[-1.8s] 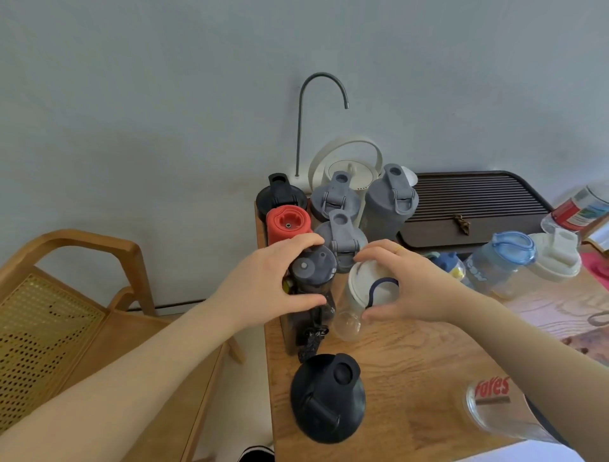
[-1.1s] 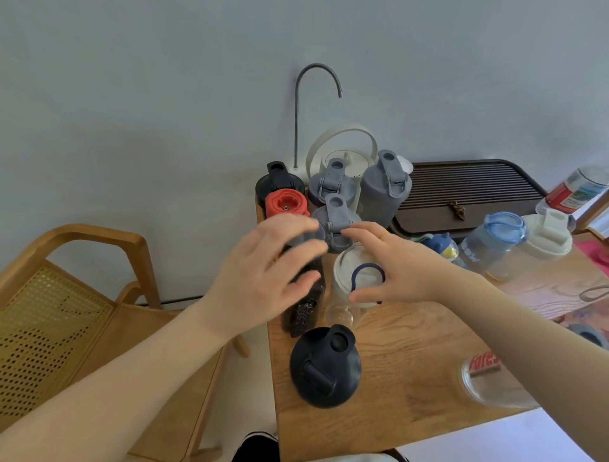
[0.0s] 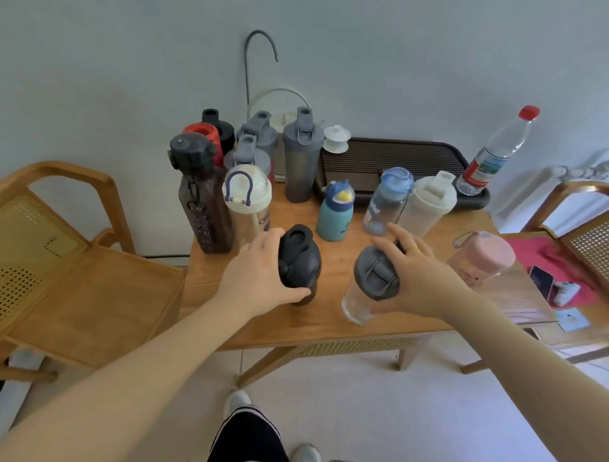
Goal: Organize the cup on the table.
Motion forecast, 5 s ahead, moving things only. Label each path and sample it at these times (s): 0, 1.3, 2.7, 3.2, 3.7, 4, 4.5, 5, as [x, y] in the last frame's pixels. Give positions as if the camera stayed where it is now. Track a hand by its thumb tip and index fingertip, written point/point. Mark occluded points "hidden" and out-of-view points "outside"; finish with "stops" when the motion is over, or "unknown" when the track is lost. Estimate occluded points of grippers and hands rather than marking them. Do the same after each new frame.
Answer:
white-lidded shaker with navy loop: [248, 205] [234, 178] [247, 200] stops
short black shaker: [299, 264] [332, 255] stops
clear shaker with gray lid and red lettering: [371, 283] [293, 195] [289, 179] stops
translucent blue bottle: [388, 200] [388, 200] [391, 196] [435, 217] [454, 220] [434, 214] [395, 199] [388, 192]
frosted shaker with white flip lid: [425, 205] [425, 205] [425, 205] [433, 187] [423, 197] [401, 187] [349, 184] [337, 189]
left hand: [311, 288]/[287, 230] [299, 158]/[291, 170] [388, 166]/[395, 154] [432, 178]/[436, 159] [425, 197]/[432, 171] [407, 188]/[411, 159] [358, 175]/[363, 151] [330, 190]/[342, 149]
right hand: [368, 306]/[369, 236] [294, 199]/[281, 159] [400, 193]/[391, 164] [440, 212]/[427, 179] [459, 212]/[451, 182] [434, 210]/[423, 180] [397, 199]/[391, 170] [388, 194]/[383, 163]

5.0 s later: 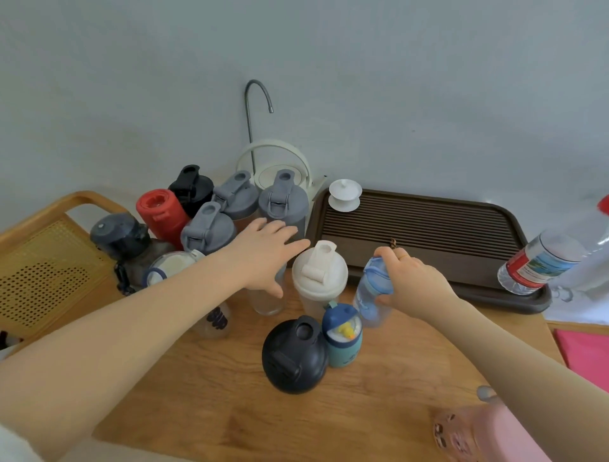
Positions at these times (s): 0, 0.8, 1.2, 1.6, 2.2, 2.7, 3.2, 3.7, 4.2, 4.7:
short black shaker: [295, 355] [295, 355] [295, 355] [295, 355] [290, 355] [297, 355] [291, 342] [291, 327] [302, 324] [300, 323]
translucent blue bottle: [373, 291] [374, 292] [374, 292] [374, 292] [374, 292] [374, 292] [374, 292] [374, 292] [372, 287] [361, 282]
pink-lidded cup: [481, 433] [481, 433] [493, 427] [438, 384] [209, 376] [263, 322] [251, 311] [244, 303] [237, 294] [237, 294]
left hand: [286, 285]/[313, 232] [287, 284]/[307, 250] [374, 368]/[387, 350] outside/[466, 404] [213, 446]/[181, 368] [266, 355]/[235, 303] [226, 365]/[234, 339] [233, 332]/[251, 296] [290, 348]/[308, 282] [281, 370]/[294, 296]
right hand: [372, 294]/[373, 249] [320, 281]/[329, 230] [457, 449]/[489, 375] outside/[465, 372] [271, 390]/[270, 319] [281, 390]/[277, 320] [275, 379]/[267, 311] [275, 356]/[288, 279] [359, 277]/[373, 246] [348, 280]/[356, 244]

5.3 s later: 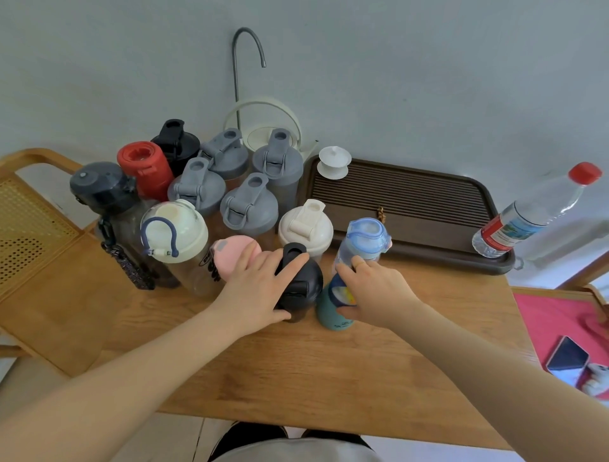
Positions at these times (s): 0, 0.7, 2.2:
translucent blue bottle: [362, 244] [352, 250] [336, 242]
pink-lidded cup: [233, 257] [250, 288] [241, 261]
small teal kids' bottle with blue lid: [337, 304] [351, 313] [325, 296]
left hand: [293, 309]/[306, 246] [257, 282]/[282, 240] [237, 277]/[261, 246]
right hand: [337, 303]/[340, 268] [344, 248]/[352, 213] [300, 305]/[355, 249]

